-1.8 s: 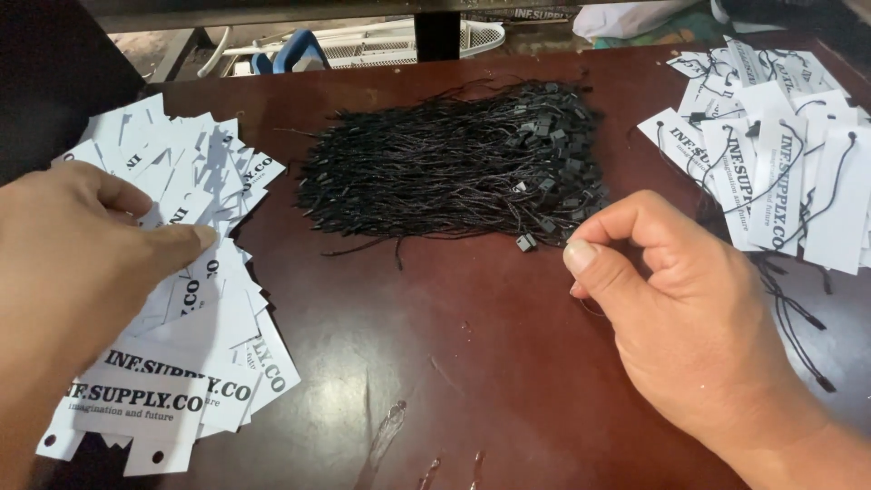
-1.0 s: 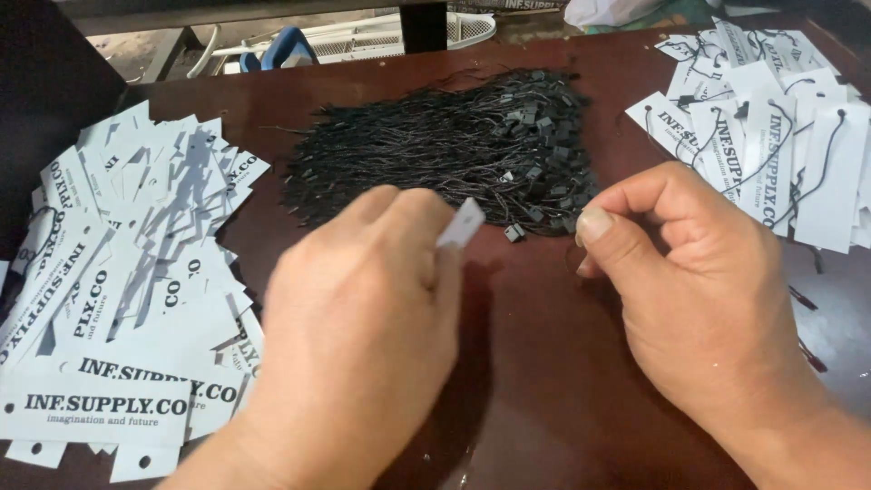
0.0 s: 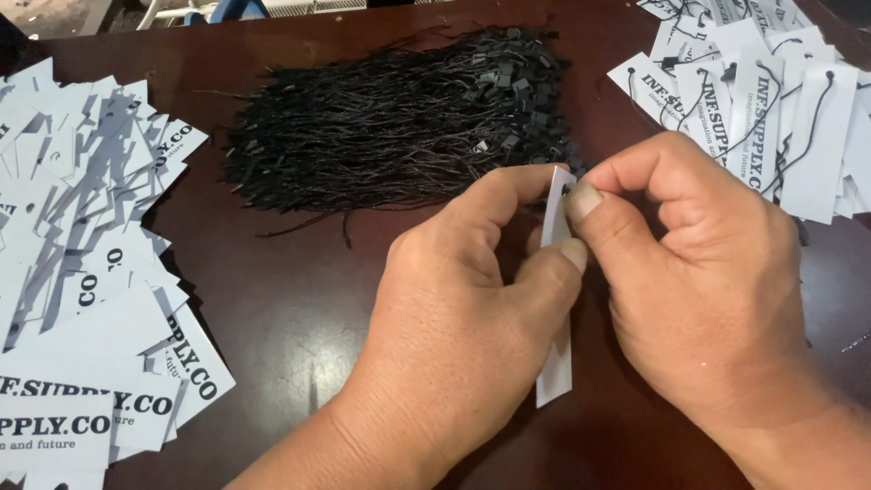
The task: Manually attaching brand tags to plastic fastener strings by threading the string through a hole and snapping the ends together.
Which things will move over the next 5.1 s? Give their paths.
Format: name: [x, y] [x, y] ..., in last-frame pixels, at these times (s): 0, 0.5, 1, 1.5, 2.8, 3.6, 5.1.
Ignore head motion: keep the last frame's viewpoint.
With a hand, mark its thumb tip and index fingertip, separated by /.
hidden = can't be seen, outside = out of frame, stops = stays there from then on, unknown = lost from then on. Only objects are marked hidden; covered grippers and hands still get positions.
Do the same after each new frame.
white INF.SUPPLY.CO paper tag: [555, 289] [612, 318] [598, 326] [608, 257] [721, 236] [850, 143] [831, 164]
black fastener string: [570, 188] [556, 180] [540, 171] [523, 162] [695, 163] [807, 101] [768, 117]
left hand: [571, 240]/[584, 197] [540, 213]/[541, 230] [544, 215]/[517, 224] [434, 143]/[442, 177] [472, 183]/[468, 173] [526, 244]/[559, 235] [407, 167]/[427, 162]
right hand: [596, 200]/[594, 212] [559, 209]/[559, 242] [563, 251]/[542, 249] [604, 182]/[592, 191] [733, 157]/[767, 128] [854, 141]/outside [590, 222]/[569, 218]

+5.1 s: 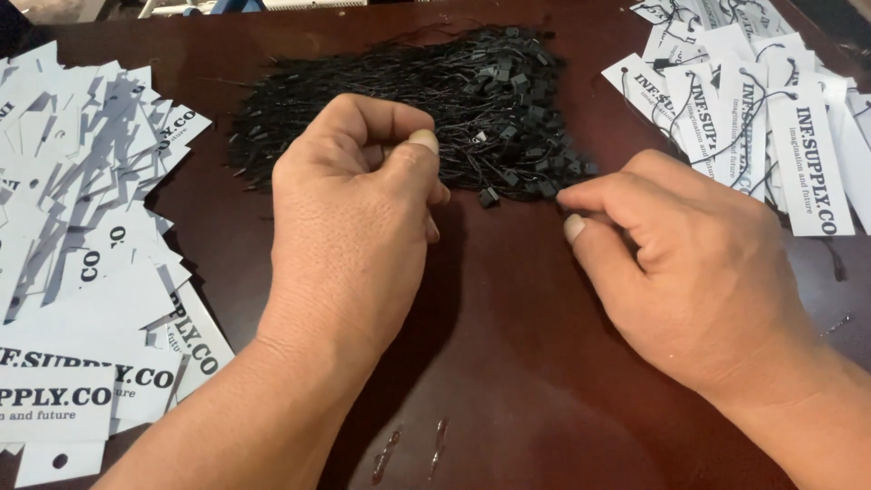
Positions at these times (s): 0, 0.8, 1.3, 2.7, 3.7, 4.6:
black fastener string: hidden [554, 207] [536, 202] [630, 156] [586, 199] [566, 187]
left hand: [416, 149]/[435, 145] [455, 165]/[470, 169] [501, 218]/[504, 229] [538, 182]/[544, 177] [572, 195]/[575, 199] [556, 198]/[560, 169]
right hand: [589, 209]/[569, 205] [569, 215]/[574, 214] [560, 207]/[586, 217] [713, 143]/[713, 125] [593, 213]/[590, 222] [741, 162]/[733, 119]

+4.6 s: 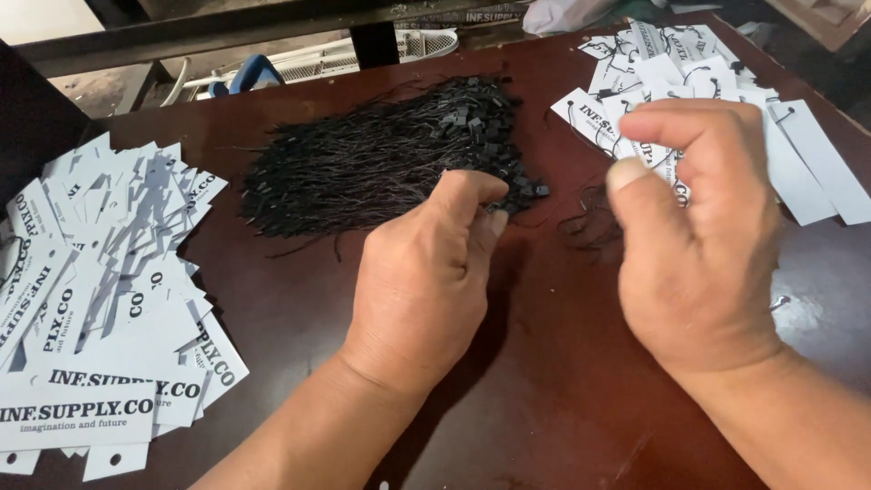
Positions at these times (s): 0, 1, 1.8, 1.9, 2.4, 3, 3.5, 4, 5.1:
white INF.SUPPLY.CO paper tag: [71, 415] [71, 415] [71, 415] [71, 415] hidden hidden hidden [168, 412] [165, 344]
black fastener string: [501, 208] [484, 257] [507, 214] [527, 238] [535, 236] stops
left hand: [493, 218]/[494, 194] [471, 249]/[476, 191] [480, 230]/[481, 212] [472, 227]/[479, 225] [180, 289]/[113, 257] [139, 300]/[108, 314] [170, 350]/[130, 339] [176, 399]/[149, 347] [89, 238]/[82, 244]
right hand: [624, 176]/[614, 144] [492, 252]/[510, 262] [529, 223]/[533, 233] [536, 220]/[542, 228] [545, 214]/[545, 228] stops

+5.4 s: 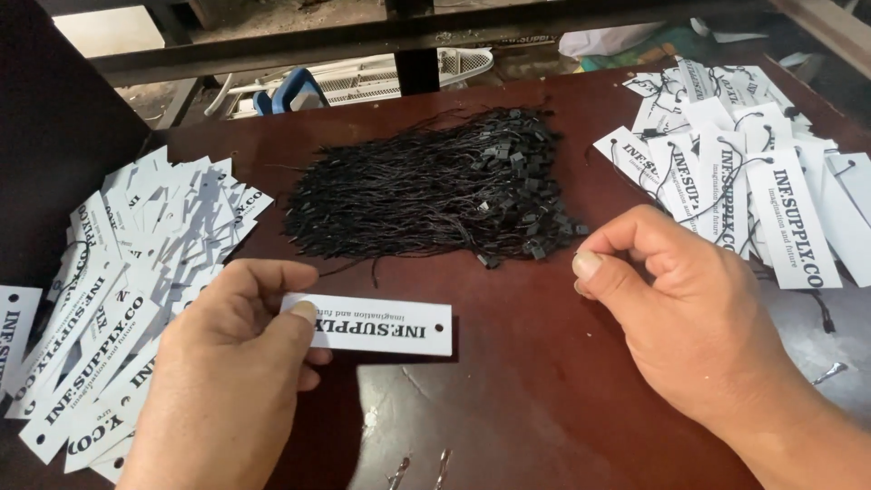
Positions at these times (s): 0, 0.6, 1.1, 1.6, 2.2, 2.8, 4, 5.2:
white INF.SUPPLY.CO paper tag: [367, 325] [486, 285] [570, 260] [559, 273] [572, 280] [577, 272] [579, 277] [554, 344]
black fastener string: [577, 283] [574, 261] [595, 241] [606, 232] [612, 227] [601, 232] [604, 235] [573, 264]
left hand: [298, 265]/[295, 266] [450, 297]/[448, 289] [579, 279]/[588, 250] [556, 284]/[588, 233] [573, 325]/[610, 226] [580, 301]/[601, 243] [575, 306]/[605, 247] [566, 264]/[576, 269]
right hand: [591, 265]/[590, 277] [585, 262]/[581, 270] [603, 243]/[602, 254] [615, 239]/[619, 243] [621, 236]/[622, 252] [607, 243]/[608, 255] [610, 248]/[611, 262] [590, 260]/[591, 277]

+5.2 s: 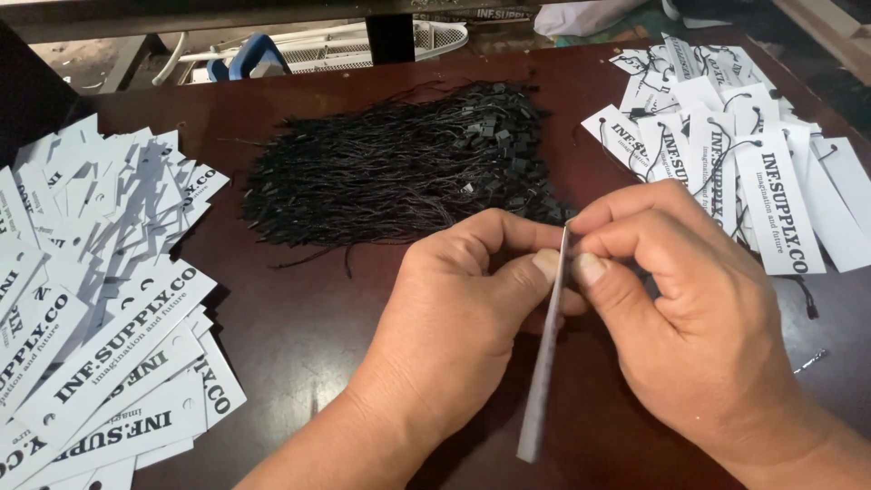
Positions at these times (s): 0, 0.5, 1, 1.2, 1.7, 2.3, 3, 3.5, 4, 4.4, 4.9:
white INF.SUPPLY.CO paper tag: [547, 340] [590, 362] [621, 270] [631, 270] [625, 233] [657, 229] [769, 173] [784, 194] [780, 202] stops
black fastener string: [568, 253] [571, 235] [574, 220] [574, 211] [611, 171] [609, 187] [743, 148] [740, 153] [734, 164] [728, 177] [728, 177]
left hand: [560, 254]/[570, 259] [544, 260]/[544, 285] [520, 230]/[525, 256] [502, 216]/[501, 241] [423, 204]/[411, 209] [464, 239]/[474, 255] [548, 286]/[559, 279] [534, 275]/[548, 275] [408, 203]/[424, 187] [399, 199]/[410, 188] [379, 192]/[383, 182]
right hand: [587, 249]/[587, 268] [583, 305]/[571, 271] [641, 225]/[644, 225] [653, 219]/[669, 189] [648, 233]/[636, 209] [692, 236]/[684, 207] [783, 203]/[783, 159] [786, 219]/[797, 172] [660, 218]/[633, 193] [558, 255]/[533, 231] [484, 320]/[469, 243]

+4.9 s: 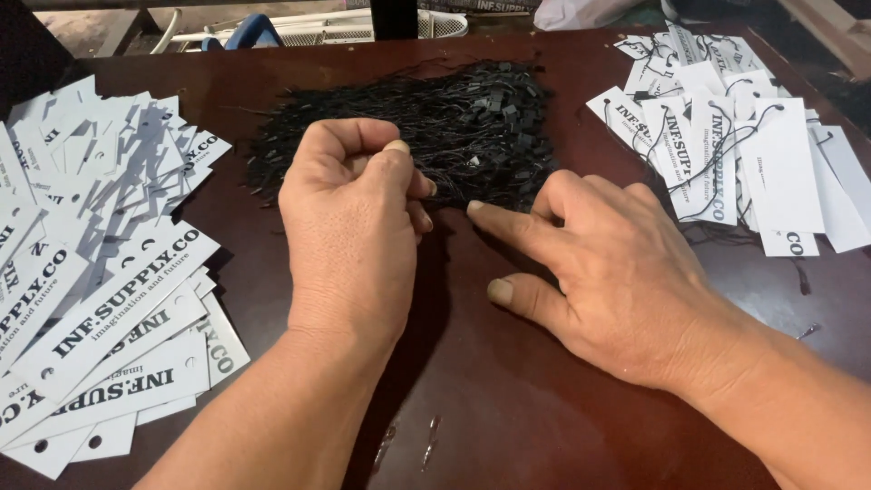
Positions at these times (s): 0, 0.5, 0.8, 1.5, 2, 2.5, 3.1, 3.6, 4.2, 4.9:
black fastener string: [460, 204] [470, 221] [476, 224] [500, 238] [542, 228] [556, 226] [552, 205] [582, 220] [586, 208] [577, 288]
left hand: [393, 151]/[397, 142] [416, 165]/[422, 150] [436, 176]/[448, 167] [449, 186]/[465, 190] [516, 247]/[531, 225] [501, 213]/[502, 226] [510, 211]/[507, 222] [444, 168]/[441, 186] [503, 216]/[561, 154] [541, 221]/[563, 157]
right hand: [492, 285]/[478, 210] [507, 261]/[504, 236] [513, 262]/[500, 236] [528, 252]/[544, 263] [563, 229]/[565, 235] [617, 221]/[592, 205] [598, 204]/[593, 229] [640, 199]/[625, 223] [574, 229]/[590, 182] [586, 201]/[587, 213]

